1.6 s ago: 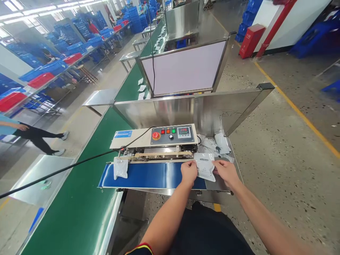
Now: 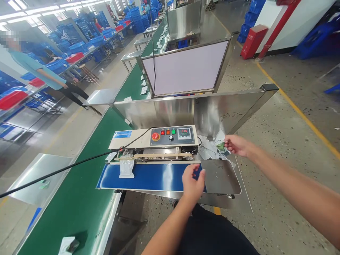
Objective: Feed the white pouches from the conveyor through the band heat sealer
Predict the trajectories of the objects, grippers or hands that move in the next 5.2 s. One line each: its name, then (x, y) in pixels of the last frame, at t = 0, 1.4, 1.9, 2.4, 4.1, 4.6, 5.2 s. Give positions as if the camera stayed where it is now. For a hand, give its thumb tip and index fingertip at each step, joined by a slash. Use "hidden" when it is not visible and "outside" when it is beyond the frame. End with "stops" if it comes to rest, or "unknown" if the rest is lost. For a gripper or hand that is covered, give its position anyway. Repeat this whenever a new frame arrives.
white pouch: (222, 145) (185, 169) (136, 161) (136, 161) (136, 161) hidden hidden
white pouch: hidden hidden hidden (213, 180) (88, 200) stops
white pouch: (68, 246) (68, 246) (68, 246) (68, 246) (64, 209) (119, 200) (208, 186)
left hand: (203, 169)/(200, 165) (177, 165)/(176, 164) (202, 175)/(200, 169) (208, 174)/(213, 182) (94, 190)/(95, 191) unknown
right hand: (221, 140)/(224, 143) (210, 156)/(210, 158) unknown

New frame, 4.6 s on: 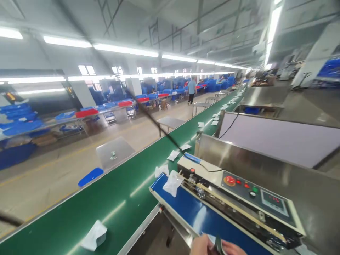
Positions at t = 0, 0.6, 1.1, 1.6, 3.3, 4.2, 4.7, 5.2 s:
white pouch: (185, 209) outside outside (237, 218) (237, 218) hidden hidden hidden
white pouch: hidden hidden hidden (331, 253) (234, 219) (193, 185) (193, 185) hidden
white pouch: hidden hidden hidden hidden outside outside (268, 245) (229, 213)

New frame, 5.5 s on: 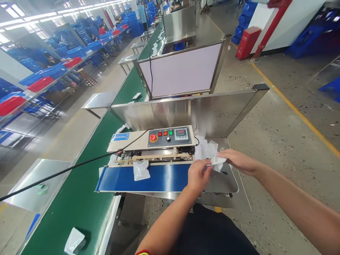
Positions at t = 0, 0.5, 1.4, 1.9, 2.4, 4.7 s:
white pouch: (218, 163) (208, 170) (183, 148) stops
white pouch: hidden hidden (113, 165) (113, 165) (110, 158) (230, 170)
left hand: (211, 165)/(212, 163) (197, 163)/(199, 172) (95, 221)/(96, 222) outside outside (140, 216)/(137, 221)
right hand: (215, 156)/(219, 163) (212, 166)/(213, 169) (137, 200)/(146, 196) (125, 158)/(125, 156) (118, 152)/(119, 151) (233, 157)/(237, 163)

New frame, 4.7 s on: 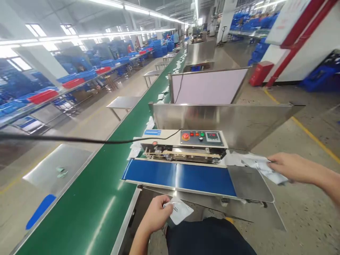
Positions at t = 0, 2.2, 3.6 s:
white pouch: (179, 210) (193, 165) (193, 165)
white pouch: (270, 170) (241, 153) (220, 168)
left hand: (171, 205)/(168, 210) (210, 166)/(210, 168) (210, 162)/(212, 169)
right hand: (267, 163)/(273, 168) (245, 154)/(248, 158) (222, 165)/(224, 168)

